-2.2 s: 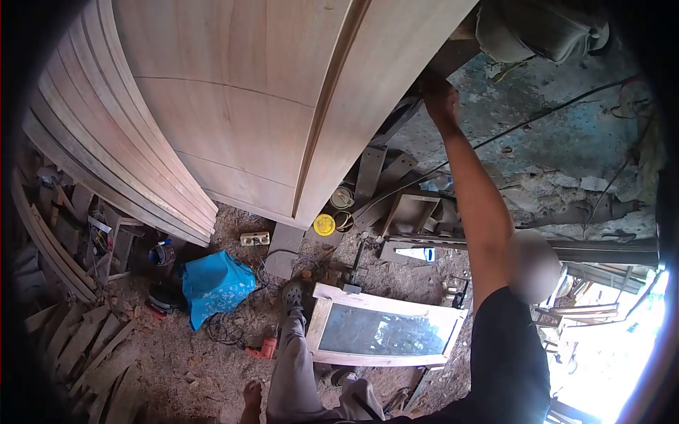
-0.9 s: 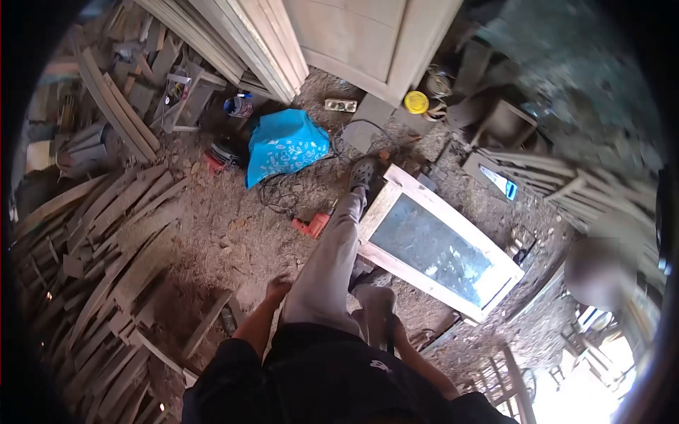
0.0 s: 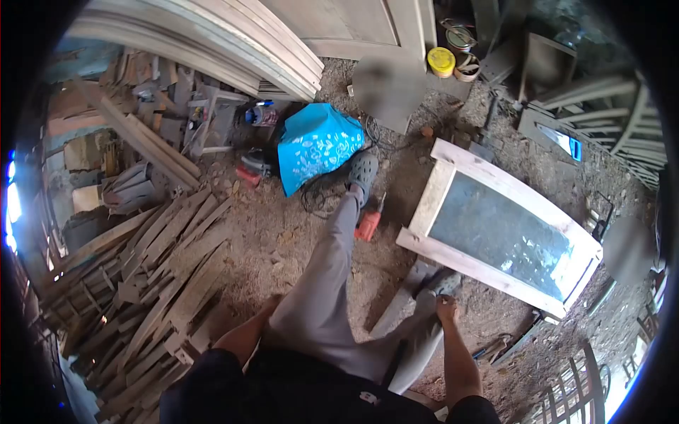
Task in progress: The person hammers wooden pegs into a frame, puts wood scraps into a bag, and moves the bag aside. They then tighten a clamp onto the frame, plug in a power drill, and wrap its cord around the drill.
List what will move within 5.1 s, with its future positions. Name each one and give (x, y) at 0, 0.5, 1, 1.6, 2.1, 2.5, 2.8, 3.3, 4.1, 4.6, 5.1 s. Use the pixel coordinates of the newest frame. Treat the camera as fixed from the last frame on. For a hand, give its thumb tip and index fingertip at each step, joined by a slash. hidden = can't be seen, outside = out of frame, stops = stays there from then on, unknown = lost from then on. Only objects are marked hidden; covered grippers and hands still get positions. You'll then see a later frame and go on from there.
orange corded power drill: (368, 224) (368, 224) (368, 224) (368, 224) (368, 224) (368, 224) (368, 224) (359, 245) (289, 275) (261, 304) (263, 291)
left hand: (293, 295)/(290, 298) (350, 96)/(344, 86) (359, 92)/(359, 80) (317, 171)/(312, 155) (317, 368)/(313, 360) (316, 376)/(318, 374) (298, 362)/(303, 361) (296, 338)/(289, 327) (280, 287)/(292, 282) (236, 311)/(255, 306) (252, 303)/(266, 300)
right hand: (435, 295)/(440, 295) (368, 90)/(366, 85) (359, 89)/(361, 87) (394, 216)/(400, 208) (421, 370)/(434, 354) (401, 299)/(408, 293) (366, 232)/(380, 225) (354, 238)/(373, 232) (310, 309)/(323, 288) (343, 309)/(342, 304) (289, 322)/(287, 316)

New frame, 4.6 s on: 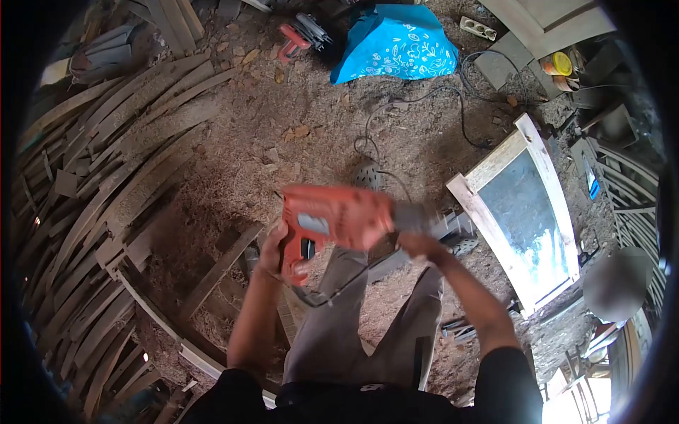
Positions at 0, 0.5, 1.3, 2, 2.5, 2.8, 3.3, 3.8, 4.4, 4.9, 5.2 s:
orange corded power drill: (329, 218) (315, 195) (312, 205) (288, 214) (289, 240) (297, 244) (267, 241) (289, 249) (279, 214) (349, 287) (382, 248)
left hand: (280, 224)/(317, 221) (296, 212)/(316, 211) (277, 222)/(303, 222) (260, 234)/(281, 231) (281, 248)/(287, 253) (256, 257)/(283, 259) (255, 254)/(270, 255) (236, 254)/(269, 256) (264, 232)/(286, 235) (314, 291)/(332, 281) (388, 278)/(368, 244)
right hand: (400, 247)/(399, 240) (369, 257)/(364, 246) (367, 252)/(362, 244) (354, 274)/(350, 269) (348, 246)/(358, 244) (351, 272)/(344, 267) (321, 273)/(333, 268) (382, 214)/(382, 209) (323, 244)/(331, 236) (379, 239)/(388, 236) (399, 238)/(415, 222)

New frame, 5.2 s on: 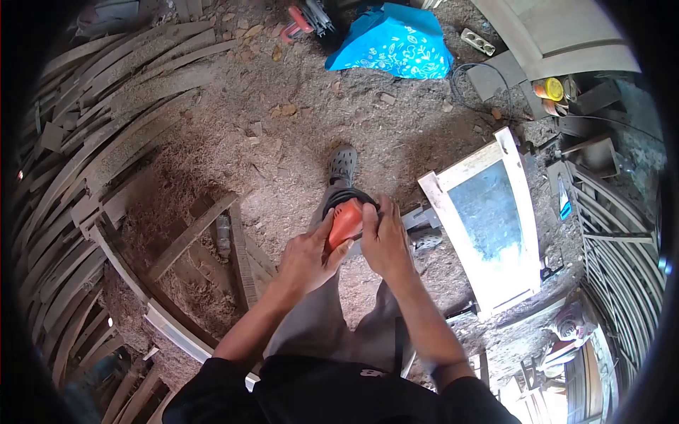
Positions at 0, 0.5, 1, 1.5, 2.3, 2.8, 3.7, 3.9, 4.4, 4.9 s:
orange corded power drill: (346, 220) (380, 91) (294, 27) (325, 32) (340, 7) (294, 24) (374, 22) (375, 28) (366, 24) (353, 22)
blue patterned tote bag: (395, 45) (395, 45) (395, 45) (385, 31) (387, 3) (367, 9) (397, 10) (401, 12) (406, 24) (405, 33)
left hand: (348, 247)/(334, 215) (373, 131)/(362, 90) (296, 28)/(310, 35) (339, 33)/(330, 31) (351, 23)/(361, 22) (307, 38)/(308, 30) (394, 16)/(386, 9) (400, 19)/(396, 10) (390, 22)/(391, 14) (368, 28)/(370, 27)
right hand: (361, 212)/(378, 201) (392, 75)/(388, 91) (294, 31)/(308, 18) (419, 8)/(427, 10) (438, 25)/(439, 7) (400, 6)/(398, 3) outside outside outside outside

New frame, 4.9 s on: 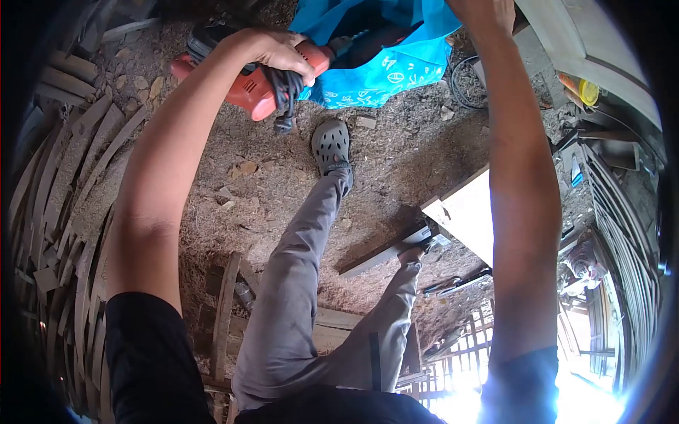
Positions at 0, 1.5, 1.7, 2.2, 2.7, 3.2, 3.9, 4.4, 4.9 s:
orange corded power drill: (278, 76) (310, 40) (311, 38) (306, 24) (296, 26) (294, 28) (294, 28) hidden hidden
blue patterned tote bag: (380, 55) (383, 46) (381, 48) (390, 33) (364, 52) (381, 65) stops
left hand: (310, 83)/(310, 59) (299, 47)/(286, 47) (336, 58)/(321, 59) (312, 69)/(310, 74) (287, 122)/(294, 128) (281, 263)/(281, 252) (450, 380)/(450, 362) (467, 404)/(472, 395) (451, 375)/(449, 370)
right hand: outside (457, 12)/outside (446, 18)/outside (289, 37)/(299, 15) (287, 39)/(290, 20) (400, 337)/(416, 316) (430, 331)/(431, 323) (395, 374)/(392, 369) (374, 381)/(367, 372)

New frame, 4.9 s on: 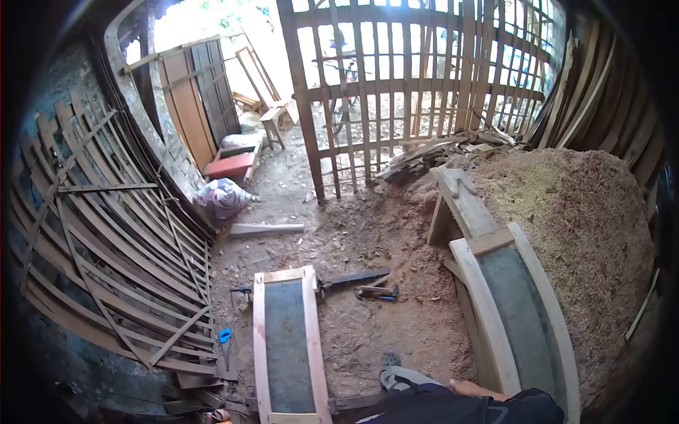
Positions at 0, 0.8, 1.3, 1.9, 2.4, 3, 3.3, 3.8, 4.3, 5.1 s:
left hand: (327, 419)/(328, 421) (314, 372)/(317, 376) (270, 297)/(271, 303) (332, 235)/(335, 238) (306, 221)/(311, 223) (242, 220)/(254, 228) (238, 224)/(251, 233) (241, 227)/(251, 235) stops
right hand: (451, 373)/(449, 382) (411, 283)/(411, 283) (358, 214)/(357, 214) (269, 168)/(267, 169) (229, 213)/(229, 215) (229, 291)/(231, 291) (229, 287)/(231, 288) (235, 287)/(235, 286) (235, 291)/(235, 293) (220, 311)/(225, 309)

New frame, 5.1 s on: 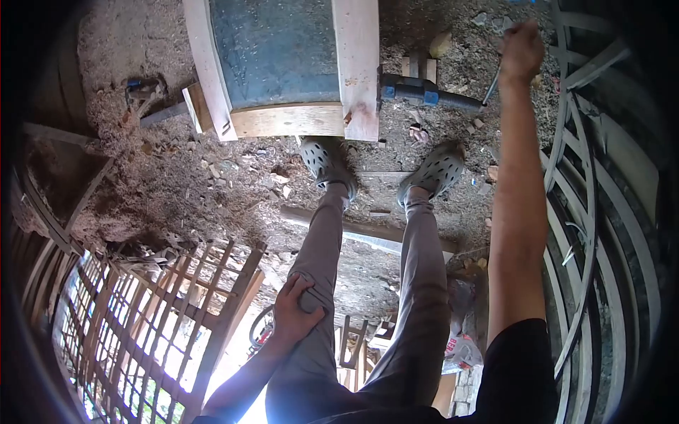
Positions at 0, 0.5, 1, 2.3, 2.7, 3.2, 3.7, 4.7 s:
right hand: (528, 24)/(506, 28) (485, 43)/(480, 57) (522, 61)/(509, 85) (483, 102)/(478, 91) (505, 76)/(495, 72) (469, 156)/(477, 146) (470, 96)/(476, 79) (524, 81)/(489, 79)

